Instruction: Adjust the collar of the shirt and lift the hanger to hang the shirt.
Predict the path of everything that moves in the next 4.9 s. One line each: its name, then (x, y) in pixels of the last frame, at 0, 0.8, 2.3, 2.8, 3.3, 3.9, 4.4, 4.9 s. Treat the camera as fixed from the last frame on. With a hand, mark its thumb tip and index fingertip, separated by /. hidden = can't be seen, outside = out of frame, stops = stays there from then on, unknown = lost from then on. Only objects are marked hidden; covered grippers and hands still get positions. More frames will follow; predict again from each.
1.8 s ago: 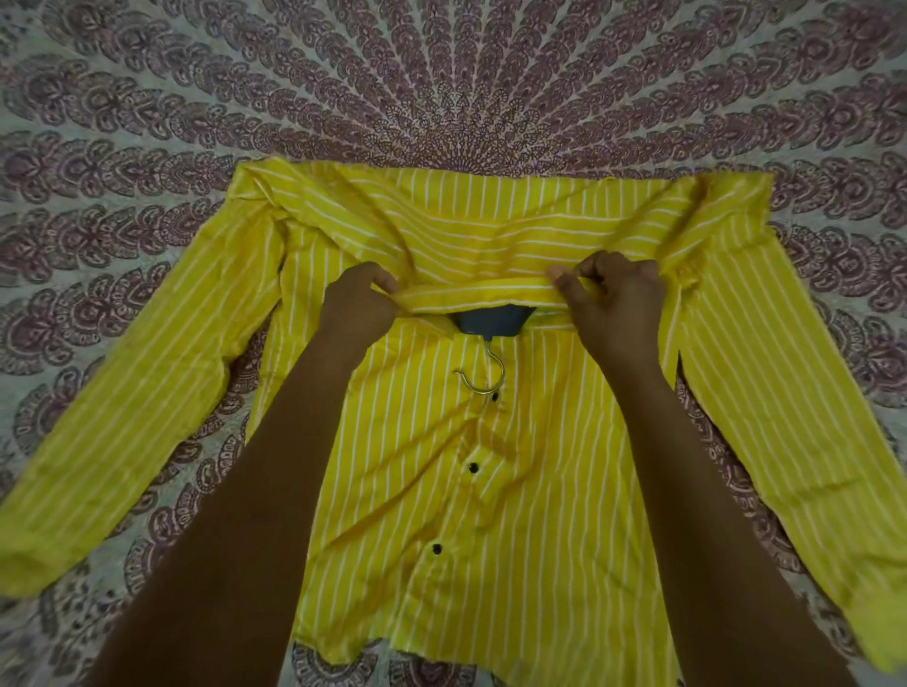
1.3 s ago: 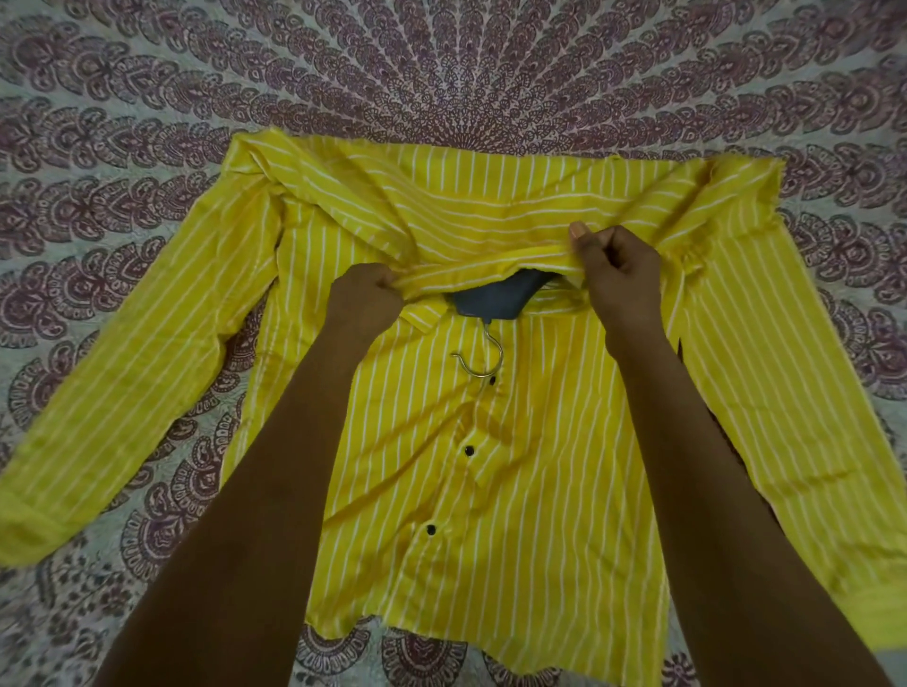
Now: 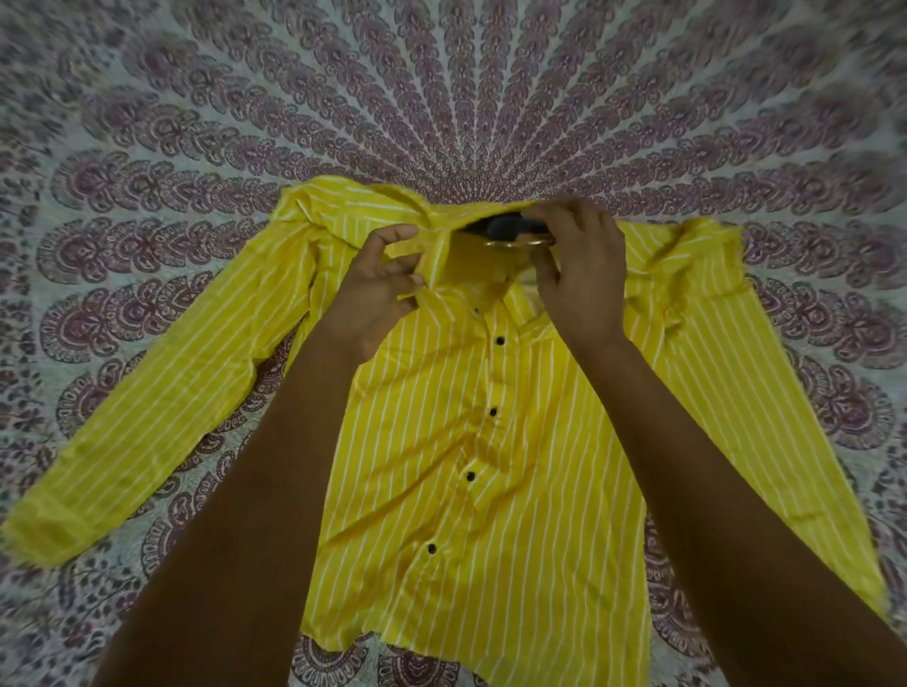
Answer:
yellow striped shirt: (485, 425) (497, 410) hidden hidden hidden hidden hidden hidden
black hanger with metal hook: (507, 228) (515, 170) hidden hidden hidden hidden hidden hidden
left hand: (423, 284)/(423, 235) (431, 254)/(426, 221) unknown
right hand: (536, 244)/(530, 215) (536, 153)/(545, 135) unknown

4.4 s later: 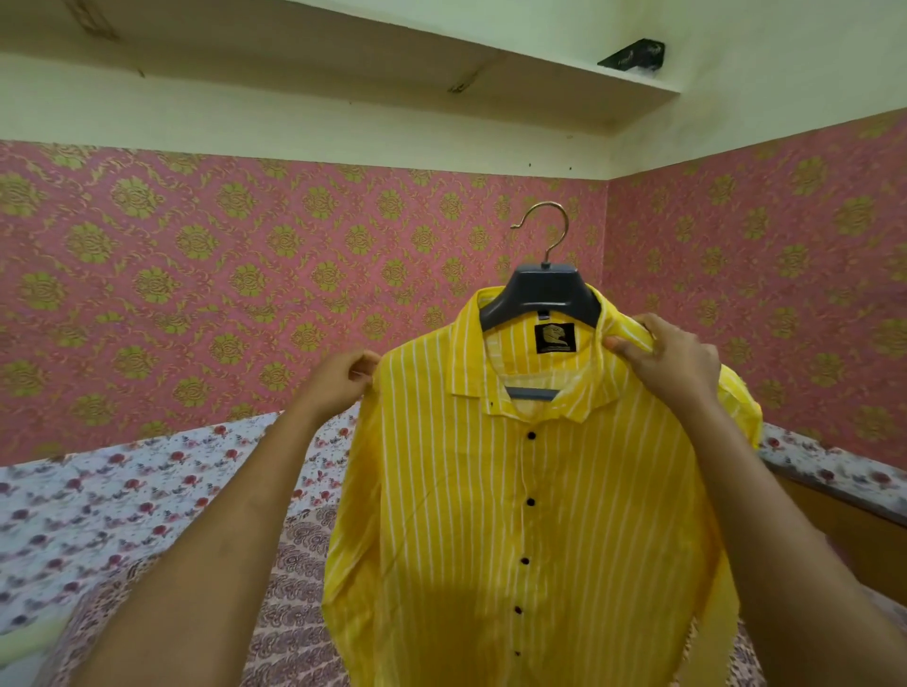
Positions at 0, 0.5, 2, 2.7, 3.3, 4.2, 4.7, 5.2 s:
yellow striped shirt: (530, 510) (535, 507) (550, 546) (511, 535) (534, 534) (532, 563) (542, 576) (602, 625)
black hanger with metal hook: (544, 290) (548, 294) (542, 328) (520, 320) (511, 322) (530, 342) (542, 344) (638, 314)
left hand: (364, 378)/(382, 368) (366, 372)/(368, 372) (386, 393)/(398, 387) (469, 356)/(458, 358) (459, 368)/(450, 367) (477, 380)/(462, 386) (485, 390)/(472, 397) (556, 362)/(543, 366)
right hand: (608, 335)/(632, 324) (607, 333)/(630, 323) (608, 364)/(624, 353) (677, 411)/(682, 399) (714, 385)/(704, 391) (598, 370)/(604, 365) (604, 388)/(655, 418) (725, 386)/(812, 416)

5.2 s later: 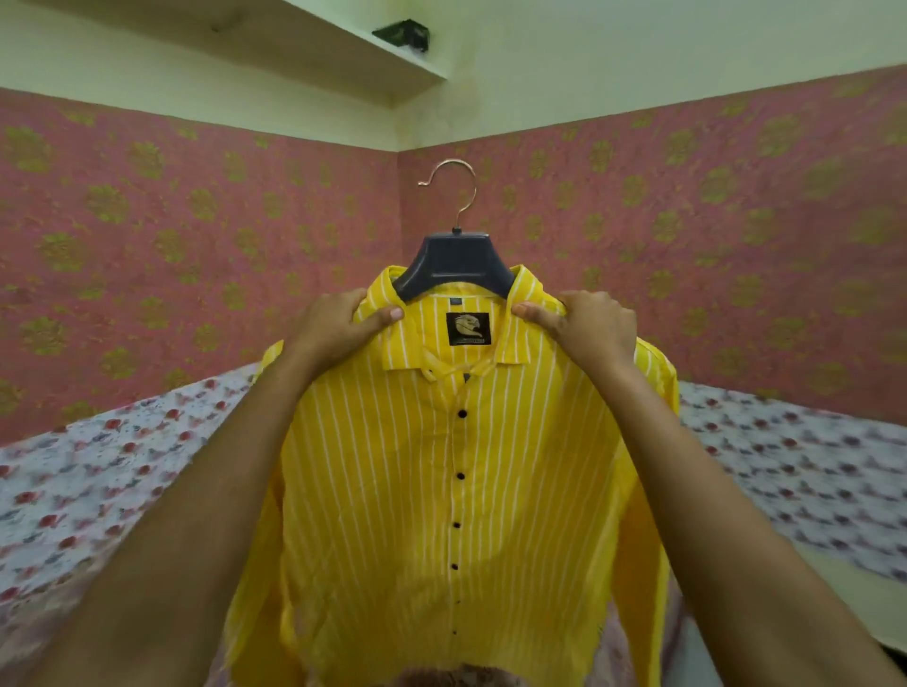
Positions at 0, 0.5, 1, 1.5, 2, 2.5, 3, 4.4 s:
yellow striped shirt: (461, 489) (801, 554) outside outside outside outside outside outside
black hanger with metal hook: (456, 262) (832, 267) outside outside outside outside outside outside
left hand: (404, 303)/(387, 314) (763, 317)/(689, 318) outside outside outside outside outside outside
right hand: (515, 307)/(560, 320) outside outside outside outside outside outside outside

